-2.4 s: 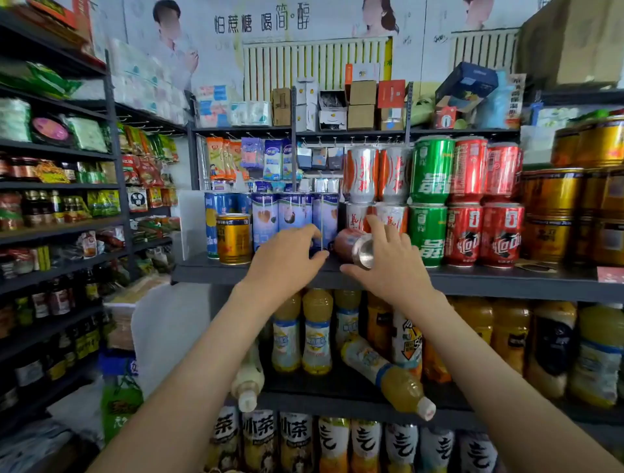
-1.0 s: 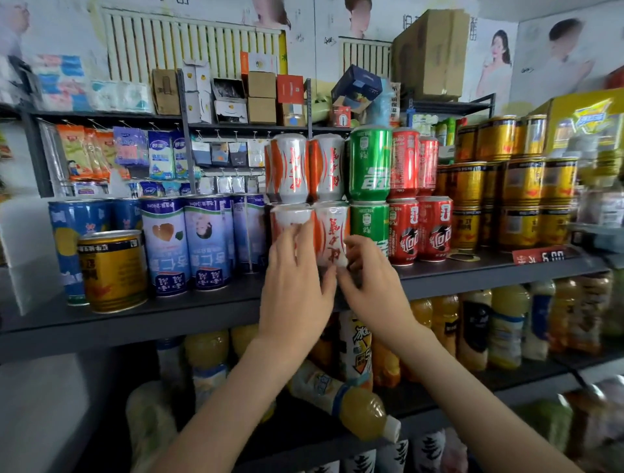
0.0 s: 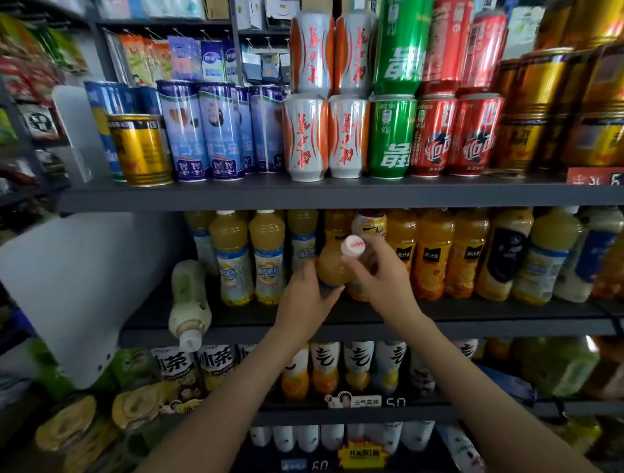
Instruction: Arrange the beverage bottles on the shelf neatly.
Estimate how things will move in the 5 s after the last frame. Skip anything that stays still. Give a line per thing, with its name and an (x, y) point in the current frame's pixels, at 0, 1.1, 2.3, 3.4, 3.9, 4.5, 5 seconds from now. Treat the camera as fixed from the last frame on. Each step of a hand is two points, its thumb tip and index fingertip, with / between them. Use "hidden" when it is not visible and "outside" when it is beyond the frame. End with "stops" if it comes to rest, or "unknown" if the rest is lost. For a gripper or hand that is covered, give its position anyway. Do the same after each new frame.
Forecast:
yellow drink bottle with blue and white label: (335, 261) (280, 255) (280, 255) (280, 255) (280, 255) hidden hidden
pale green bottle with white cap: (189, 302) (194, 289) (178, 252) hidden hidden hidden hidden
blue almond milk can: (507, 382) (507, 382) (507, 382) (485, 371) (523, 354) (493, 360) (489, 363)
white-label electrolyte water bottle: (460, 446) (460, 446) (460, 446) (460, 446) (460, 446) (460, 446) (449, 429)
left hand: (341, 284)/(317, 257) (202, 333)/(205, 298) (252, 322)/(222, 301) (489, 385)/(485, 380) (505, 373)/(491, 359) (483, 396)/(474, 382) (460, 460)/(456, 442)
right hand: (342, 258)/(349, 237) (203, 329)/(205, 282) (289, 350)/(292, 335) (487, 389)/(490, 363) (494, 374)/(508, 356) (485, 392)/(498, 371) (465, 466)/(473, 450)

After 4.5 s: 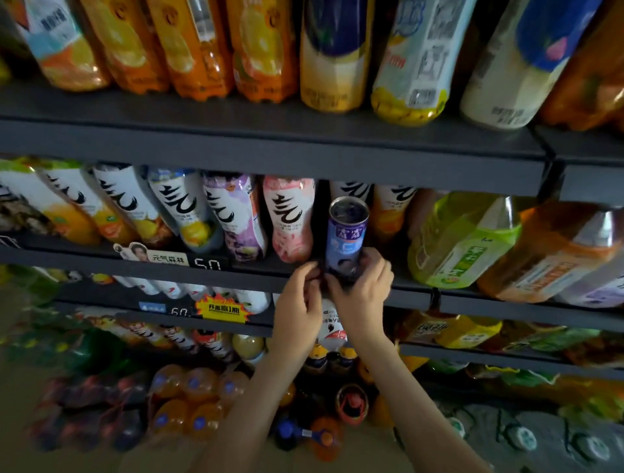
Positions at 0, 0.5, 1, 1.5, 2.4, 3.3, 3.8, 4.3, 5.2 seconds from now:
white-label electrolyte water bottle: (331, 324) (327, 307) (336, 316) (320, 286) (314, 310) stops
left hand: (314, 279)/(315, 262) (315, 337)/(320, 320) (339, 329)/(328, 304) (334, 300)/(305, 283) (516, 379)/(487, 334) outside outside outside outside
right hand: (331, 276)/(361, 254) (319, 343)/(340, 330) (331, 333)/(344, 315) (338, 332)/(346, 313) (549, 387)/(561, 358) outside outside outside outside

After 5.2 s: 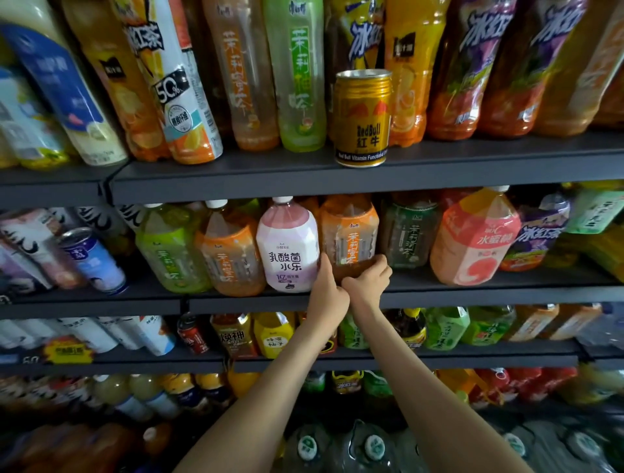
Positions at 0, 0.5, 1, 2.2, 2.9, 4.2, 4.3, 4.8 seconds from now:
large orange honey tea bottle: (348, 234) (328, 251) stops

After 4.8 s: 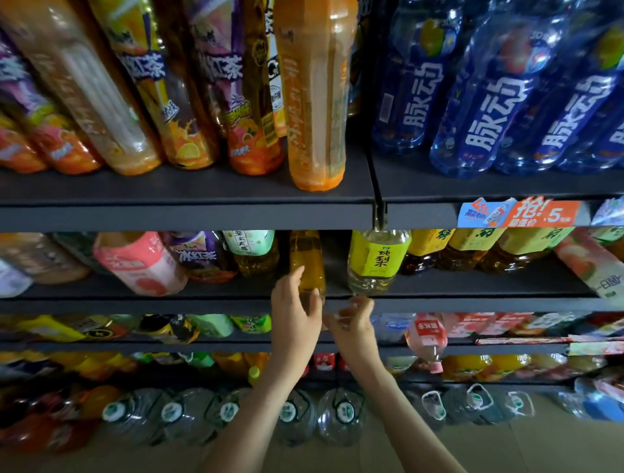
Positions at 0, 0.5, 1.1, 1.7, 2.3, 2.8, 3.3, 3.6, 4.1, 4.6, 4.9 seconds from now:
amber jasmine tea bottle with white cap: (308, 265) (310, 289) (305, 258) (294, 258) stops
pink peach drink bottle with pink cap: (427, 338) (427, 338) (427, 338) (427, 338) (427, 338) (433, 327) (429, 320) (428, 320) (432, 324) (420, 303) (419, 303)
left hand: (315, 289)/(302, 267) (308, 319)/(298, 274) (317, 266)/(289, 237) (334, 323)/(316, 302) (410, 374)/(396, 352) (424, 370)/(427, 332) (439, 333)/(418, 310) (435, 330)/(423, 312) (438, 342)/(420, 311) (423, 322)/(422, 322) (421, 326)/(416, 314)
right hand: (326, 314)/(347, 305) (311, 291)/(322, 296) (306, 289)/(306, 266) (377, 348)/(379, 338) (428, 360)/(423, 366) (442, 345)/(446, 348) (447, 309)/(451, 309) (439, 315)/(440, 301) (444, 333)/(450, 313) (431, 308)/(441, 295) (435, 321)/(449, 300)

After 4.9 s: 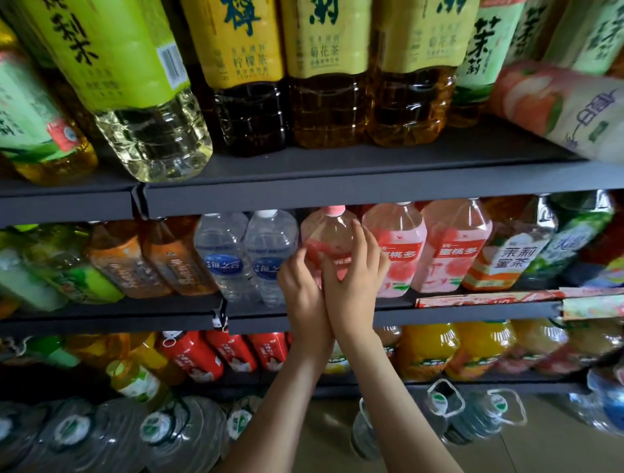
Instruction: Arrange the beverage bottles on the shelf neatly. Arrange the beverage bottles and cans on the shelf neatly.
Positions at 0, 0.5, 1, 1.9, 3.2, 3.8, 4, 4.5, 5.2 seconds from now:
pink peach drink bottle with pink cap: (330, 246) (321, 274) (321, 274) (321, 274) (321, 274) (321, 274) (321, 274) hidden hidden
white and pink peach-label bottle: (564, 109) (564, 109) (622, 66) outside outside stops
left hand: (319, 270)/(305, 248) (395, 247)/(385, 200) outside outside outside outside outside unknown
right hand: (328, 251)/(354, 221) (460, 247)/(492, 204) outside outside outside outside outside unknown

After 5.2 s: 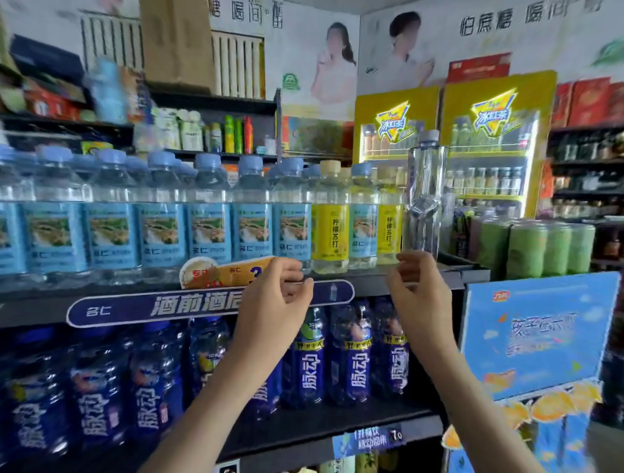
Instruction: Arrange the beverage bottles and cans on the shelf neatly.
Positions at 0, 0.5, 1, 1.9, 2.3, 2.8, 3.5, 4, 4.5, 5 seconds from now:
left hand: (310, 279)/(304, 265) (119, 294)/(113, 279) outside unknown
right hand: (388, 265)/(393, 254) (138, 280)/(155, 248) outside unknown

